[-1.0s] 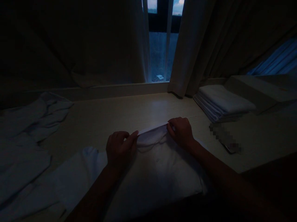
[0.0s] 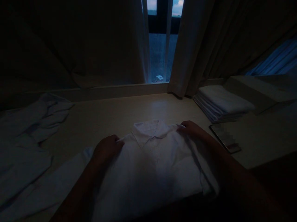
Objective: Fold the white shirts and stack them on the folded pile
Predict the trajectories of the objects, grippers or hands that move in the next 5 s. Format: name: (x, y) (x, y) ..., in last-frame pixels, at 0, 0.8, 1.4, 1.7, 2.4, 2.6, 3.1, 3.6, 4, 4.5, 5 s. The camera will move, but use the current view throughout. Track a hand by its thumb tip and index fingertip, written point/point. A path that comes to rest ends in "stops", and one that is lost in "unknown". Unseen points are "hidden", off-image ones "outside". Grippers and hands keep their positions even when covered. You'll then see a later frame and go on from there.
white collared button-up shirt: (155, 171) (155, 167) (159, 163) (161, 162) (161, 163) (159, 164) (153, 167) (152, 166) (155, 166) (152, 169) (154, 170)
left hand: (123, 141)/(119, 143) (120, 132)/(119, 132) (165, 120)/(159, 121) (166, 116)/(162, 118) (162, 117)/(160, 112) (159, 116)/(160, 114) (141, 122)/(139, 117) (129, 128)/(129, 128) (134, 128)/(135, 127) (132, 128)/(133, 126) (131, 127)/(132, 123)
right hand: (178, 129)/(180, 130) (181, 122)/(182, 122) (179, 123)/(178, 121) (180, 124)/(177, 123) (171, 121)/(169, 119) (163, 121)/(160, 116) (160, 121)/(160, 114) (161, 120)/(162, 113) (148, 117)/(149, 111) (133, 117)/(134, 116) (134, 118)/(137, 118)

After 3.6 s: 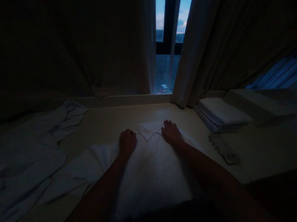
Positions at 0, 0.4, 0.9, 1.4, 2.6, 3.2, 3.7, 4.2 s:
right hand: (163, 128)/(165, 122) (152, 124)/(153, 119) (139, 124)/(139, 123) (139, 124)/(142, 124) (139, 129)/(144, 124) (141, 130)/(150, 124) (141, 125)/(147, 130) (140, 124)/(142, 128)

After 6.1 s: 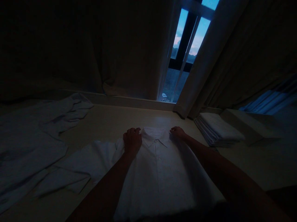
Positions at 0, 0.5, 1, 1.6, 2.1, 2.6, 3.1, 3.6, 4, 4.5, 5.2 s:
white collared button-up shirt: (157, 177) (157, 175) (158, 175) (158, 175) (159, 174) (158, 174) (158, 174) (160, 174) (163, 174) (162, 173) (155, 174)
left hand: (142, 135)/(142, 131) (153, 141)/(151, 132) (153, 142)/(151, 132) (153, 142)/(151, 132) (153, 142)/(151, 132) (152, 139)/(149, 129) (150, 138)/(148, 130) (142, 134)/(141, 134) (163, 129)/(165, 123) (164, 123)/(161, 124) (145, 129)/(141, 131)
right hand: (171, 131)/(171, 130) (166, 131)/(168, 129) (171, 129)/(173, 133) (167, 129)/(170, 130) (167, 125)/(167, 126) (168, 125)/(170, 125) (166, 128)/(166, 125) unknown

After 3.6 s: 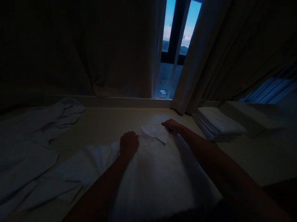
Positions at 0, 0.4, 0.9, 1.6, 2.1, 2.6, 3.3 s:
white collared button-up shirt: (157, 175) (160, 175) (159, 175) (152, 176) (149, 179) (152, 172) (150, 171)
left hand: (136, 136)/(135, 136) (159, 129)/(161, 122) (159, 122)/(156, 123) (139, 129)/(136, 132) (112, 150)/(106, 151) (112, 127)/(109, 129) (129, 214)/(128, 188)

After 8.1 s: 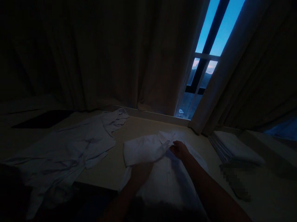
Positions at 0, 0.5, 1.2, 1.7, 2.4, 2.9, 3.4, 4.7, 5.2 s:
left hand: (153, 163)/(150, 166) (145, 157)/(142, 152) (141, 164)/(139, 163) (131, 156)/(130, 157) (134, 155)/(134, 157) (129, 155)/(126, 154) (124, 159)/(123, 157) (135, 151)/(135, 149) (133, 153)/(133, 151)
right hand: (174, 138)/(175, 140) (187, 160)/(187, 158) (190, 158)/(194, 156) (192, 158)/(196, 156) (174, 124)/(174, 120) (176, 104)/(176, 103) (190, 163)/(187, 161) (152, 137)/(152, 137) unknown

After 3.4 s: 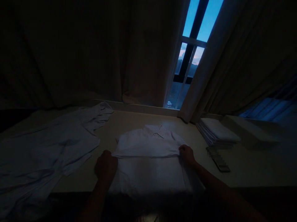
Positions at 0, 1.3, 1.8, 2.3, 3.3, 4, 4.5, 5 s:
white collared button-up shirt: (153, 162) (155, 161) (151, 161) (152, 161) (153, 160) (156, 156) (164, 154) (167, 152)
left hand: (113, 158)/(112, 155) (125, 147)/(125, 145) (123, 150)/(123, 148) (123, 149)/(125, 144) (140, 157)/(137, 145) (168, 169)/(169, 155) (183, 149)/(181, 144) (183, 140)/(179, 140)
right hand: (182, 151)/(179, 150) (142, 131)/(143, 131) unknown

